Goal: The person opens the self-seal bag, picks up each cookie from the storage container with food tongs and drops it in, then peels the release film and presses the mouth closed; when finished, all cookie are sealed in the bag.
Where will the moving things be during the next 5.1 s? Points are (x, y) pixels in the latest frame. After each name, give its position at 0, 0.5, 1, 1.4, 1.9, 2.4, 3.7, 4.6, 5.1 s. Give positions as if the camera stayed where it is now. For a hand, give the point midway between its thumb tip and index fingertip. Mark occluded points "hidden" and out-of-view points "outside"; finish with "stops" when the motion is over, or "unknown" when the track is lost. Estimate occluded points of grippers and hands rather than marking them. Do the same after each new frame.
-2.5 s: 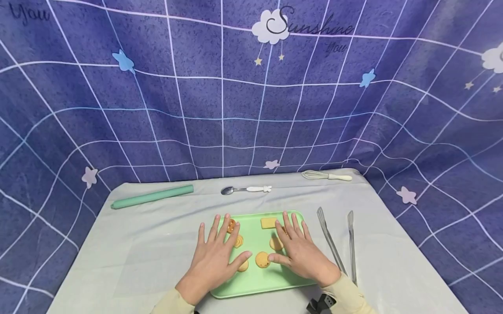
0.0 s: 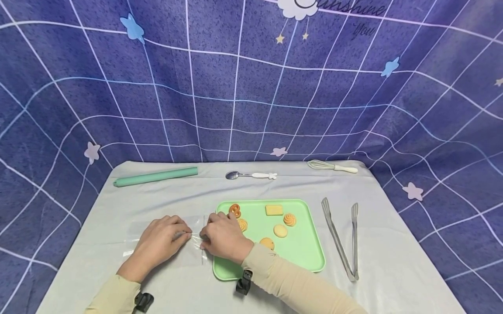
clear self-seal bag: (167, 242) (168, 242) (170, 241) (174, 238) (181, 235) (182, 234) (185, 238) stops
metal food tongs: (345, 240) (345, 240) (345, 240) (345, 240) (345, 240) (344, 237) (348, 235) (319, 225) (319, 225)
swirl cookie: (289, 219) (289, 219) (289, 219) (289, 219) (289, 219) (289, 219) (289, 219) (289, 219) (296, 211)
left hand: (186, 234) (184, 229) (180, 225) (185, 227) (186, 222) (184, 219) (197, 228) stops
right hand: (195, 243) (196, 243) (198, 244) (223, 222) (334, 222) (341, 229) (348, 236) (320, 225) (321, 227)

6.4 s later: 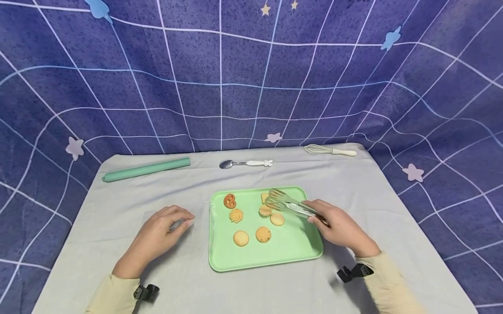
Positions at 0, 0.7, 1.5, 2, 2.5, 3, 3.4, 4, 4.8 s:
metal food tongs: (299, 207) (294, 217) (252, 224) (220, 226) (214, 227) (268, 214) (302, 206) (303, 207) (301, 210)
swirl cookie: (266, 210) (268, 212) (224, 223) (196, 230) (189, 232) stops
right hand: (300, 210) (296, 218) (255, 225) (228, 223) (222, 224) (269, 214) (303, 207) (304, 208) (303, 211)

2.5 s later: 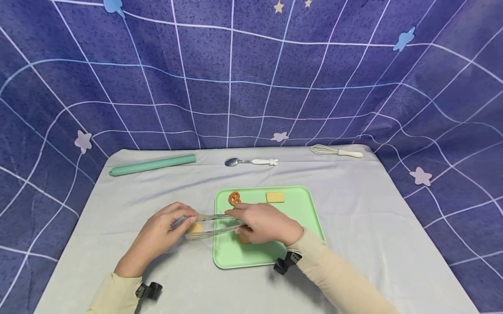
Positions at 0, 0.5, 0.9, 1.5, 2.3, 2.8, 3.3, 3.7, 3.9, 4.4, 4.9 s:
metal food tongs: (219, 224) (273, 213) (308, 206) (308, 207) (306, 210) (304, 211) (301, 210) (298, 210) (297, 209) (293, 210) (273, 216)
rectangular biscuit: (275, 197) (275, 197) (275, 197) (275, 197) (274, 197) (273, 198) (273, 198) (270, 201) (270, 201) (265, 204) (242, 214)
right hand: (228, 221) (274, 214) (308, 208) (310, 209) (308, 212) (307, 213) (302, 211) (300, 211) (299, 211) (296, 212) (277, 217)

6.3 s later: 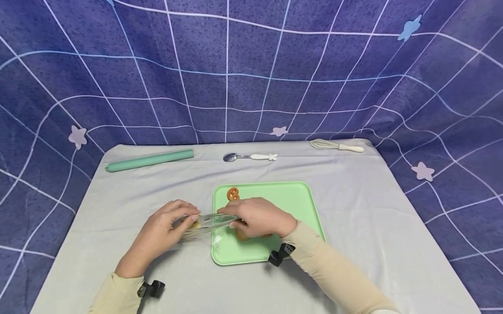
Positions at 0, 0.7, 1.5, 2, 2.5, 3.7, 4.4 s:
metal food tongs: (214, 222) (230, 221) (300, 222) (310, 220) (317, 215) (311, 213) (310, 213)
plain round cookie: (282, 217) (282, 217) (282, 217) (282, 217) (283, 212) (284, 207) (281, 208)
right hand: (220, 219) (238, 219) (303, 223) (314, 221) (322, 216) (315, 215) (313, 216)

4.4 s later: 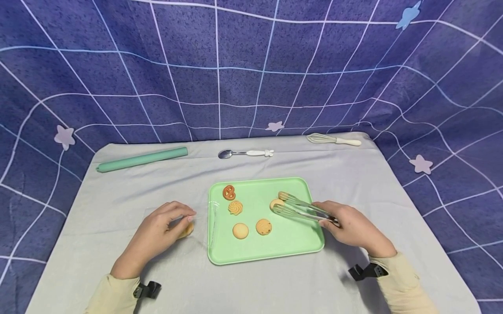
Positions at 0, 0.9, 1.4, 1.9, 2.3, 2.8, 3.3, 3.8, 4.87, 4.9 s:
metal food tongs: (307, 210) (240, 221) (225, 221) (229, 221) (271, 218) (289, 226) (301, 221) (304, 216) (293, 220) (293, 220)
plain round cookie: (277, 206) (209, 226) (195, 230) stops
right hand: (310, 213) (246, 220) (231, 219) (235, 220) (274, 218) (293, 227) (304, 222) (308, 217) (297, 221) (297, 221)

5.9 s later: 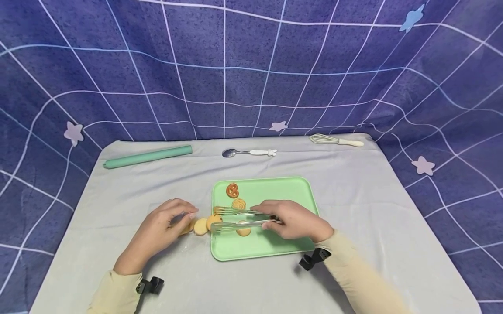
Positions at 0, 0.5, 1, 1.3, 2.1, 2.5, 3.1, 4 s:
metal food tongs: (246, 218) (233, 219) (226, 220) (218, 220) (269, 216) (272, 223) (283, 213) (276, 214)
chocolate chip cookie: (215, 223) (202, 225) stops
plain round cookie: (244, 229) (244, 229) (244, 229) (244, 229) (244, 229) (243, 227) (245, 215) (247, 213)
right hand: (251, 218) (239, 218) (234, 218) (228, 219) (274, 217) (277, 222) (286, 213) (279, 215)

